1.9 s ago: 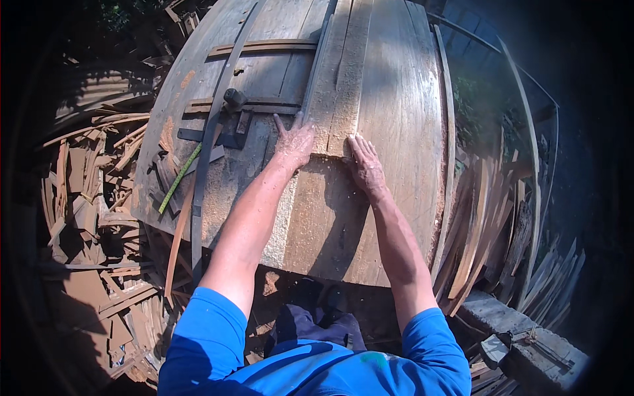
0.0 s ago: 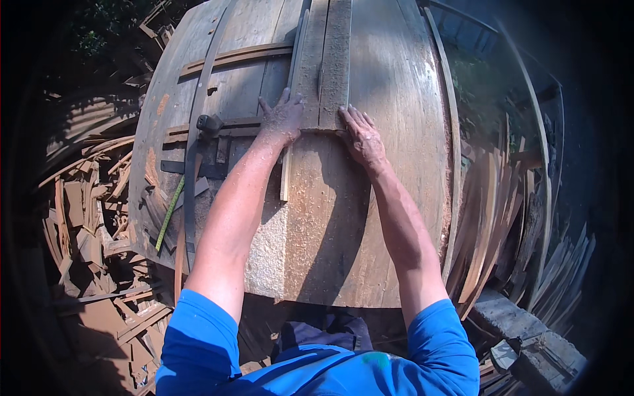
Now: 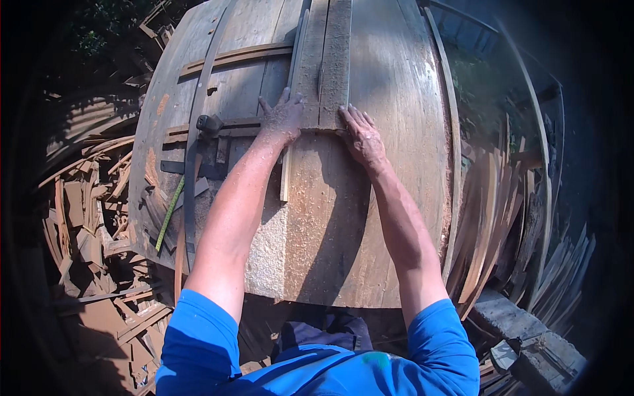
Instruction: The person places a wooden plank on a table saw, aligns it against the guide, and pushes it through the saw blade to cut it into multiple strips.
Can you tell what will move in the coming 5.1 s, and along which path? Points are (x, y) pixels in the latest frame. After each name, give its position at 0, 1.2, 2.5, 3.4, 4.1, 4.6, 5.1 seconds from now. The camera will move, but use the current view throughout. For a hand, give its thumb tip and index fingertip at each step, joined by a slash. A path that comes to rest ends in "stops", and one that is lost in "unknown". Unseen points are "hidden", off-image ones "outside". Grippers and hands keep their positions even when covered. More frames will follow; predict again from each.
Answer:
wide cracked wooden plank: (338, 45) (338, 41) (339, 10) (354, 7) (357, 11) (379, 40) (397, 196)
narrow wooden strip: (313, 45) (315, 39) outside outside outside (227, 116) (257, 149)
left hand: (292, 130)/(300, 104) (295, 115)/(301, 88) (302, 62)/(310, 48) (316, 30)/(322, 11) (268, 35)/(260, 18) (245, 231)/(224, 204) (244, 249)/(224, 226)

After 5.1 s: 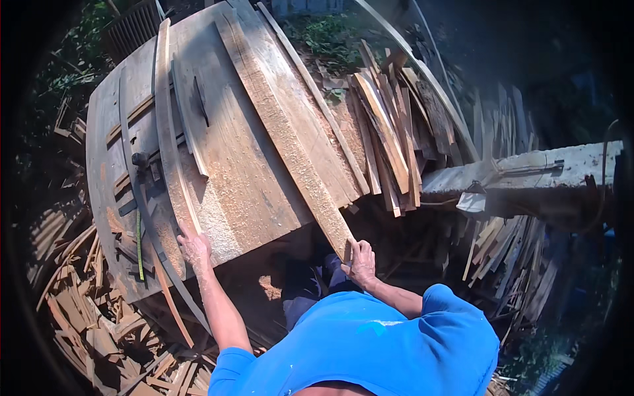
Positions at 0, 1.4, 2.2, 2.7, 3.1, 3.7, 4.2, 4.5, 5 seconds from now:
wide cracked wooden plank: (279, 134) (276, 210) outside outside outside outside outside outside (323, 365)
narrow wooden strip: (167, 139) (171, 194) stops
left hand: (199, 236)/(178, 223) (316, 354)/(307, 357) outside outside (296, 395)/outside outside outside (337, 393)/outside (376, 360)/(321, 383)
right hand: (345, 266)/(351, 239) (289, 226)/(300, 209) (327, 377)/(310, 378) outside outside outside outside outside outside

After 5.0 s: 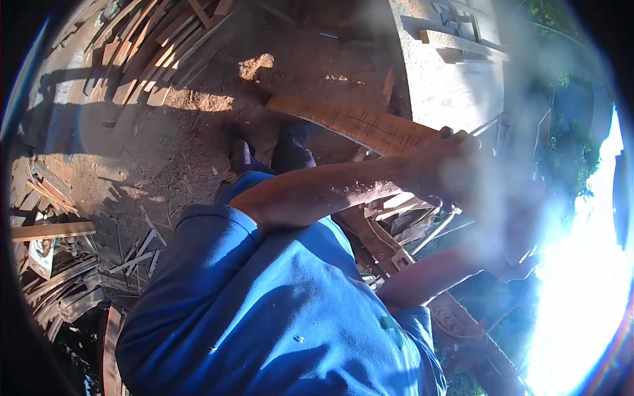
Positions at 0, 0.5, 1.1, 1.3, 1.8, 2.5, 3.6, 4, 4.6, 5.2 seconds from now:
wide cracked wooden plank: (401, 139) (441, 162) (423, 156) (436, 158) (461, 159) (472, 136) (459, 122) (370, 73) (190, 111) (73, 179)
left hand: (445, 205)/(484, 155) (396, 185)/(427, 114) (365, 151)/(374, 113) (364, 152)/(369, 113) (455, 157)/(473, 138) (479, 127)/(483, 108) (463, 128)/(457, 79) (389, 73)/(383, 14) (174, 165)/(135, 138) (86, 250)/(76, 234)
right hand: (521, 258)/(536, 200) (534, 244)/(543, 183) (534, 250)/(545, 189) (539, 246)/(549, 184) (540, 238)/(554, 164) (537, 139)/(565, 147) (521, 132)/(566, 122) (484, 148)/(523, 57) (240, 111)/(234, 79) (160, 168)/(155, 162)

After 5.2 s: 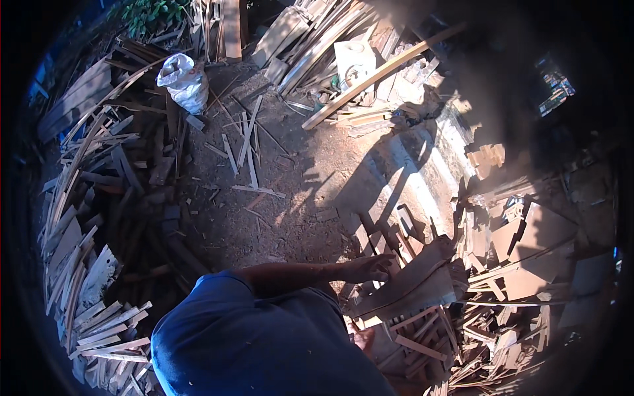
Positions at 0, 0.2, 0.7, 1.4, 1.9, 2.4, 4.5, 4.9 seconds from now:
wide cracked wooden plank: (411, 289) (432, 247) (434, 147) (320, 69) (254, 8) outside outside outside
left hand: (383, 275)/(389, 256) (316, 227)/(316, 225) (271, 188)/(269, 186) (244, 69)/(255, 70) outside outside outside/(228, 2) outside/(225, 4)
right hand: (353, 324)/(356, 319) (369, 291)/(371, 289) (402, 156)/(406, 155) (342, 67)/(341, 64) (276, 31)/(263, 35) (304, 51)/(302, 54) (270, 22)/(273, 25) (269, 21)/(272, 25)

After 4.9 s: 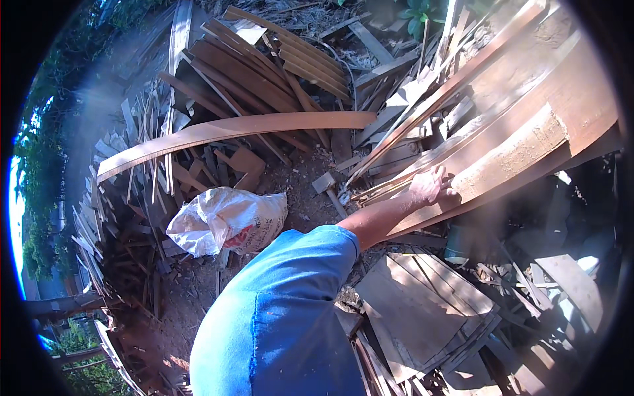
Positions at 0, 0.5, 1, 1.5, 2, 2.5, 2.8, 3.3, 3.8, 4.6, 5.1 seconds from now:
left hand: (454, 195)/(439, 171) (350, 280)/(356, 270) (314, 361)/(321, 356) (270, 376)/(278, 372) (230, 393)/(236, 394) (189, 385)/(194, 387) (161, 377)/(165, 378) (130, 369)/(133, 369) (135, 367)/(138, 368) (117, 366)/(119, 367) (132, 367)/(134, 367)
right hand: (360, 348)/(365, 347) (313, 354)/(318, 353) (206, 287)/(205, 283) (224, 310)/(226, 307) (190, 343)/(192, 339) (167, 334)/(168, 331) (146, 333)/(147, 330) (131, 341)/(133, 339) (126, 339)/(125, 338) (123, 334)/(124, 332) (124, 348)/(126, 348)

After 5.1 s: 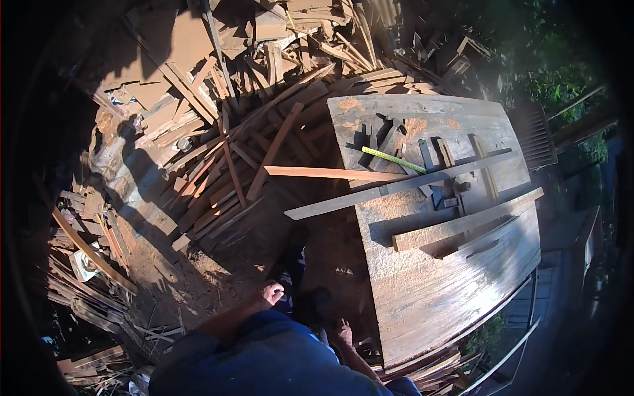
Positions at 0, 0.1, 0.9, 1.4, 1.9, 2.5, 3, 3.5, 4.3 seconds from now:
narrow wooden strip: (472, 221) (472, 221) (481, 218) (474, 219) (467, 215) (442, 235) (389, 264) (271, 311) (149, 266)
left hand: (282, 293)/(282, 290) (280, 276)/(278, 273) (402, 272)/(412, 241) (408, 255)/(422, 221) (405, 242)/(418, 212) (330, 268)/(329, 266) (239, 317)/(244, 293) (196, 347)/(182, 333) (181, 370)/(186, 370)
right hand: (329, 327)/(334, 321) (339, 326)/(346, 324) (316, 339)/(319, 339) (344, 321)/(345, 322) (343, 319)/(346, 322) (332, 308)/(333, 302) (407, 255)/(397, 252) (275, 317)/(267, 303) (133, 297)/(130, 289)

